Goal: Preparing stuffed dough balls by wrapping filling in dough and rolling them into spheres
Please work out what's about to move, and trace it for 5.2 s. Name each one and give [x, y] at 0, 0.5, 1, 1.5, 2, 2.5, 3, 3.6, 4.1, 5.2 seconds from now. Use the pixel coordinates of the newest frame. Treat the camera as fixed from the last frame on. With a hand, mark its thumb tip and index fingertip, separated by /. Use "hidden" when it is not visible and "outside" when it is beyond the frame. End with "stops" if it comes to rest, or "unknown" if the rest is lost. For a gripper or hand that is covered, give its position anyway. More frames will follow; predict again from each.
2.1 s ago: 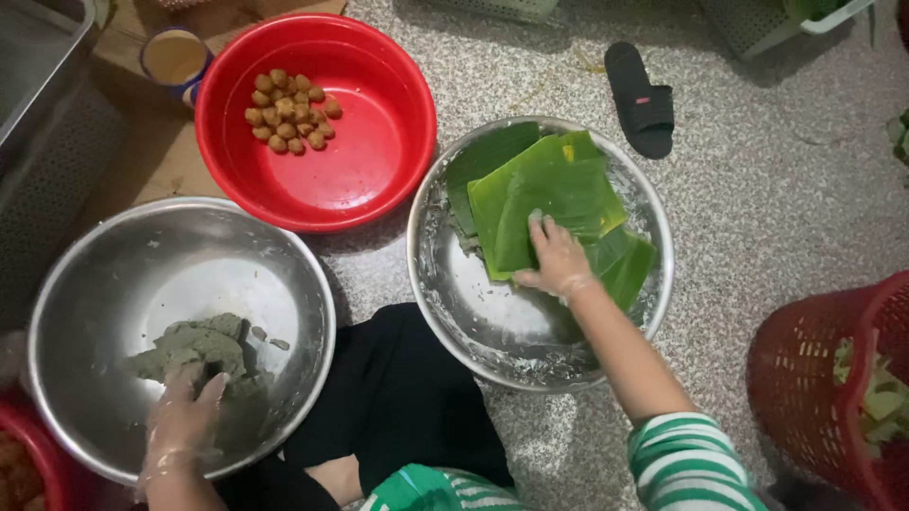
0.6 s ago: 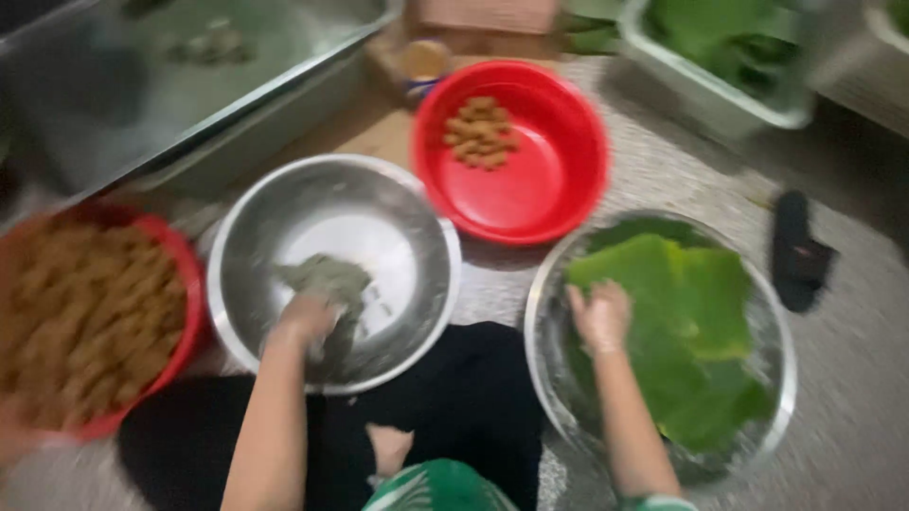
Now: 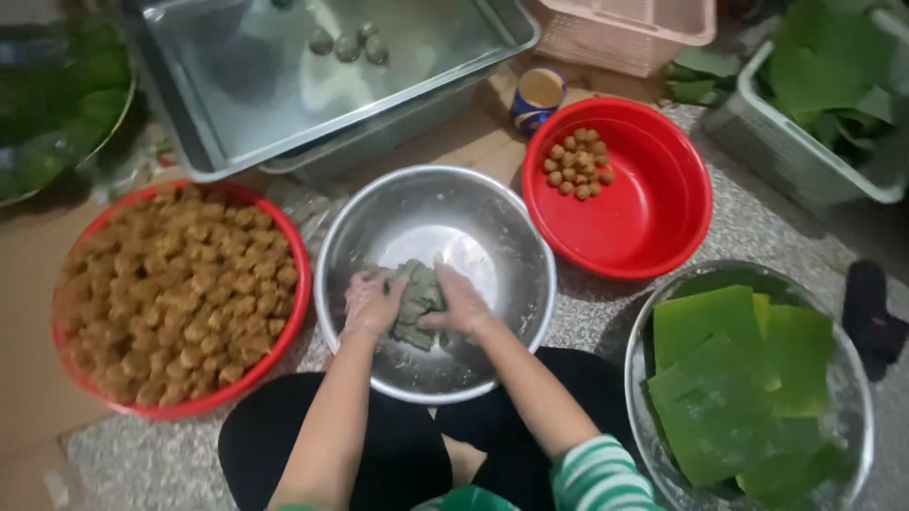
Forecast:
gray-green dough lump: [412, 301] [416, 288] [418, 299] [409, 309] [400, 308] [379, 307] [391, 303] [395, 296] [394, 309] [411, 317]
left hand: [403, 279]/[389, 282] [412, 252]/[410, 272] [425, 278]/[410, 295] [398, 283]/[392, 269] [401, 283]/[385, 271] [454, 345]/[439, 279] [455, 315]/[441, 308] [405, 319]/[393, 299] [352, 261]/[341, 265] [426, 314]/[432, 271]
right hand: [420, 323]/[437, 262] [406, 315]/[427, 272] [443, 273]/[437, 299] [444, 275]/[445, 287] [471, 283]/[436, 293] [454, 290]/[431, 299] [455, 301]/[447, 315] [392, 275]/[417, 247] [402, 292]/[406, 271] [437, 250]/[431, 253]

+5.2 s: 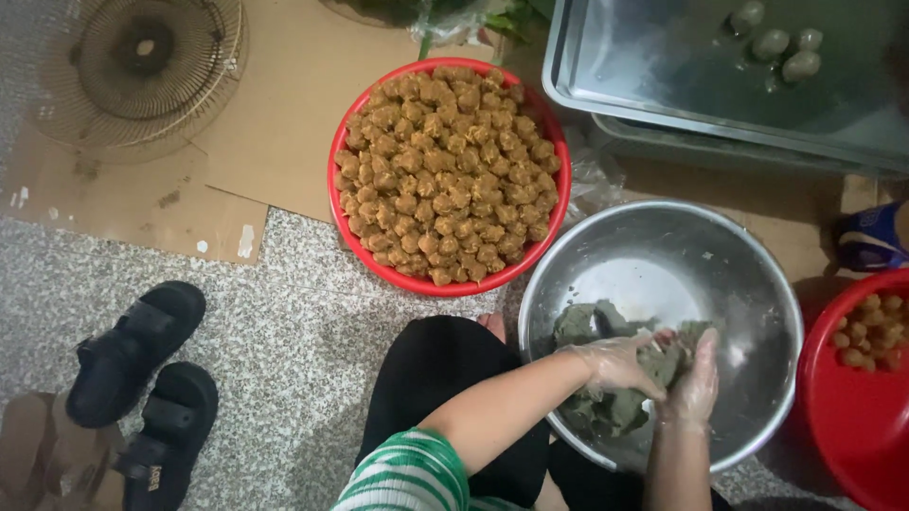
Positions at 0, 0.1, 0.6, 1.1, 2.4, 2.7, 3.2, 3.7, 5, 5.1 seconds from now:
gray-green dough lump: [625, 372] [618, 368] [609, 368] [594, 366] [564, 354] [571, 378] [566, 384] [566, 387] [584, 394] [594, 389]
left hand: [668, 399]/[669, 341] [664, 380]/[649, 334] [662, 345]/[636, 350] [596, 351]/[584, 314] [547, 318]/[537, 308] [555, 304]/[551, 301] [573, 375]/[574, 356] [572, 388]/[561, 354] [548, 392]/[539, 379] [561, 398]/[553, 370]
right hand: [711, 339]/[687, 328] [684, 342]/[679, 325] [646, 356]/[655, 347] [615, 392]/[641, 381] [621, 275]/[621, 280] [589, 283]/[590, 285] [575, 365]/[579, 353] [561, 353]/[561, 365] [563, 336]/[566, 355] [573, 339]/[573, 352]

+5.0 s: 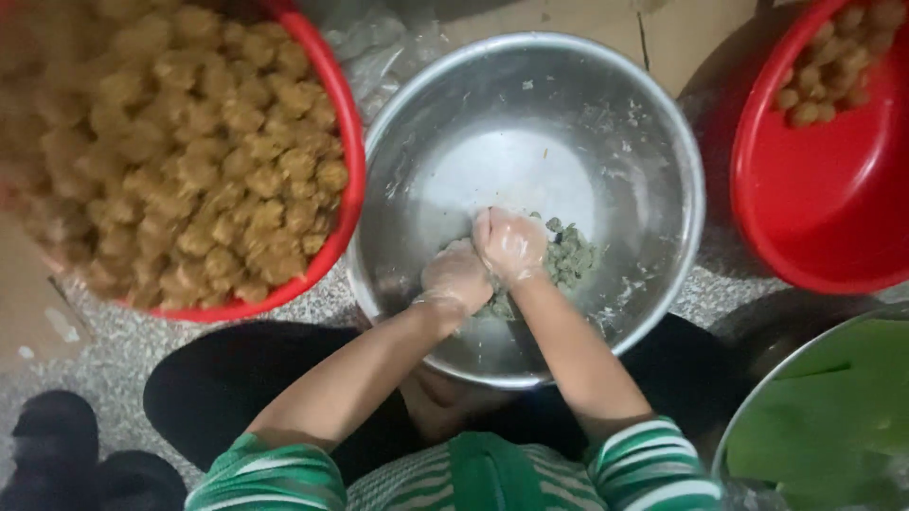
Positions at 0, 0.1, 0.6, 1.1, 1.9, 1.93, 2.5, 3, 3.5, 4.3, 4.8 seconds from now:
gray-green dough lump: [525, 270] [527, 271] [530, 283] [534, 268] [532, 280] [537, 278] [513, 301] [492, 312] [481, 333] [494, 307] [482, 336]
left hand: [487, 285]/[475, 273] [494, 299]/[480, 265] [492, 318]/[479, 306] [463, 286]/[459, 268] [459, 308]/[452, 310] [460, 308]/[448, 311] [489, 371]/[464, 345] [480, 335]/[462, 320] [469, 330]/[469, 310] [473, 266]/[475, 249] [482, 356]/[468, 296]
right hand: [478, 219]/[493, 235] [481, 232]/[490, 241] [466, 333]/[481, 295] [466, 232]/[481, 240] [461, 297]/[474, 305] [463, 288]/[476, 296] [555, 236]/[582, 249] [437, 310]/[466, 308] [449, 268]/[453, 256] [482, 222]/[500, 242] [483, 349]/[496, 325]

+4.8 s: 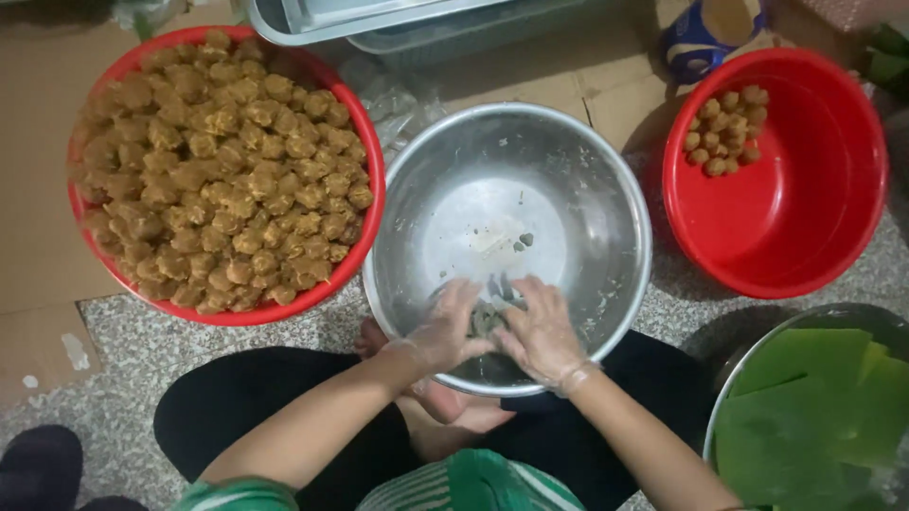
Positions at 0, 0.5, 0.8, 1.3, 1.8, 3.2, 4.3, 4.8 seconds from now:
gray-green dough lump: [491, 324] [498, 303] [506, 335] [520, 301] [505, 325] [513, 258] [487, 209] [476, 190]
left hand: [491, 343]/[479, 294] [476, 304]/[463, 301] [503, 332]/[486, 292] [491, 327]/[480, 329] [493, 340]/[475, 283] [516, 284]/[471, 276] [518, 265]/[498, 197] [482, 219]/[448, 179]
right hand: [494, 329]/[504, 312] [469, 244]/[489, 256] [509, 297]/[522, 314] [479, 274]/[498, 291] [506, 303]/[519, 299] [531, 256]/[558, 222] [508, 164]/[522, 179] [475, 199]/[502, 159]

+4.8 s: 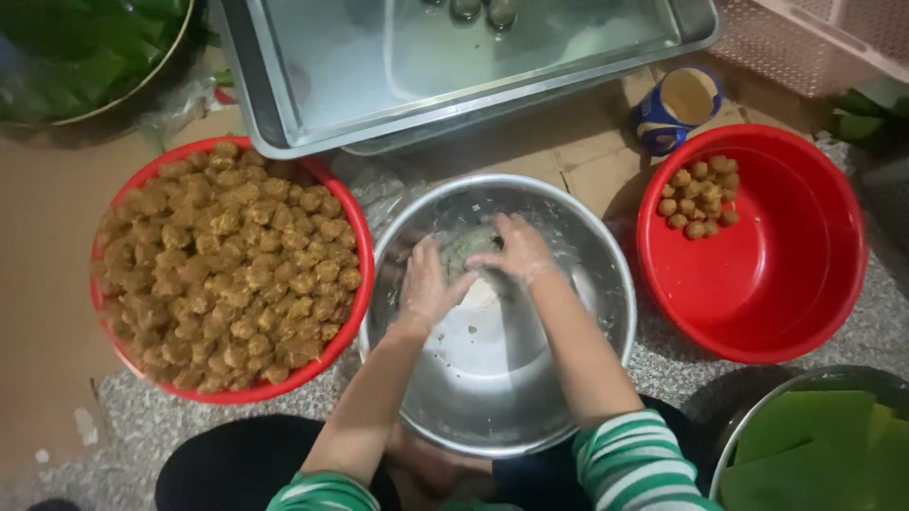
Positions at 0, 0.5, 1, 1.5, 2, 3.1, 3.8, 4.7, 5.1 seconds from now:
gray-green dough lump: [469, 253] [483, 323] [471, 377] [473, 360] [470, 382] [479, 371] [494, 371] [510, 367] [495, 399]
left hand: [476, 279]/[443, 243] [467, 355]/[447, 315] [476, 322]/[449, 306] [497, 400]/[445, 319] [459, 405]/[465, 365] [491, 392]/[480, 349] [467, 388]/[466, 310] [500, 357]/[479, 332] [511, 423]/[491, 383]
right hand: [467, 263]/[492, 222] [479, 346]/[514, 318] [478, 397]/[489, 434] [452, 313]/[464, 315] [474, 352]/[472, 325] [473, 379]/[493, 356] [490, 335]/[491, 320] [480, 309]/[492, 328] [496, 369]/[509, 370]

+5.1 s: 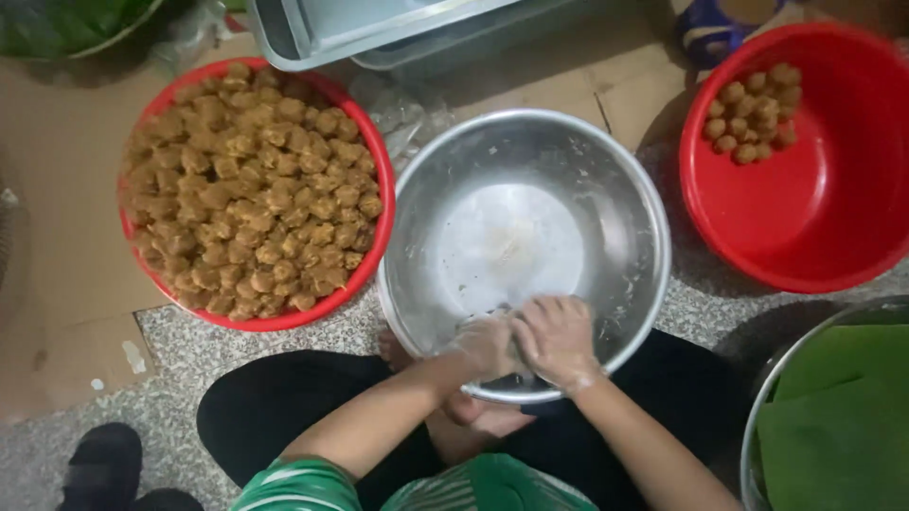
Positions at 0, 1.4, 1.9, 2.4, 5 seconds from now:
gray-green dough lump: [518, 348] [495, 299] [487, 290] [473, 254] [508, 290]
steel mixing bowl: [523, 255] [546, 257] [545, 246] [547, 235] [550, 205]
left hand: [534, 371]/[516, 332] [495, 355]/[492, 332] [472, 321]/[468, 319] [456, 307]/[462, 286] [476, 236]/[469, 233]
right hand: [520, 317]/[533, 319] [433, 287]/[449, 297] [525, 225]/[542, 240] [451, 275]/[480, 248] [535, 249]/[531, 251]

